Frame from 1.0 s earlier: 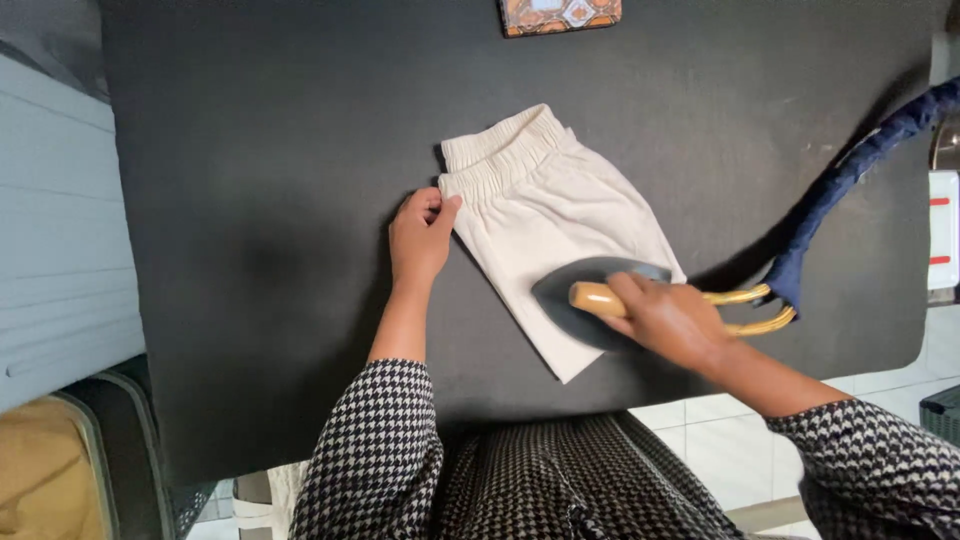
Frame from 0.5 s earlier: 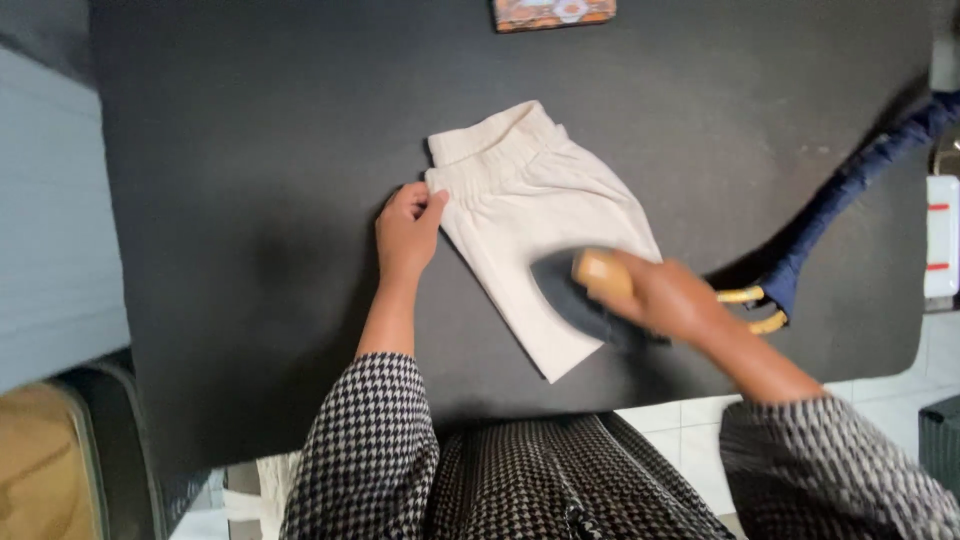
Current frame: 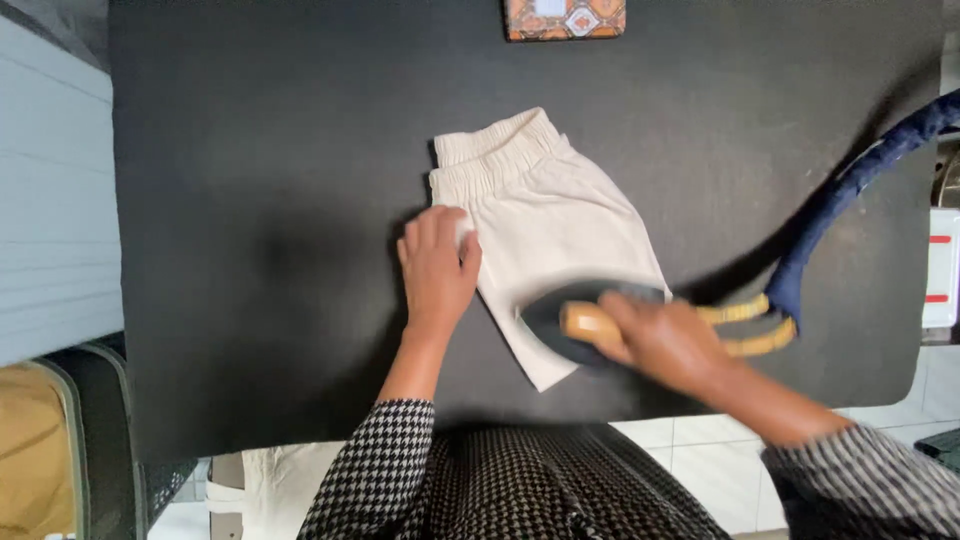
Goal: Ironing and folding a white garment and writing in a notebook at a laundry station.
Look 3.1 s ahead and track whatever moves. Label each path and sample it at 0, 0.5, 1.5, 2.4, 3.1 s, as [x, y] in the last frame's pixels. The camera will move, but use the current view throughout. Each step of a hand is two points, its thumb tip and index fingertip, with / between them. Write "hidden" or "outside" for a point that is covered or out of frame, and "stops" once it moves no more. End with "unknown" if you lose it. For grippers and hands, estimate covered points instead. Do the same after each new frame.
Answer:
steam iron with wooden handle: [593, 321] [597, 313] [737, 242] hidden hidden
white elastic-waist shorts: [543, 240] [543, 240] [543, 240] [492, 358] [271, 519]
left hand: [467, 229]/[452, 206] [560, 333]/[533, 293] [500, 321]/[449, 296] [385, 469]/[383, 420] outside
right hand: [595, 336]/[607, 314] [592, 321]/[604, 294] [751, 213]/[793, 199] [564, 251]/[567, 234] [316, 434]/[315, 424]

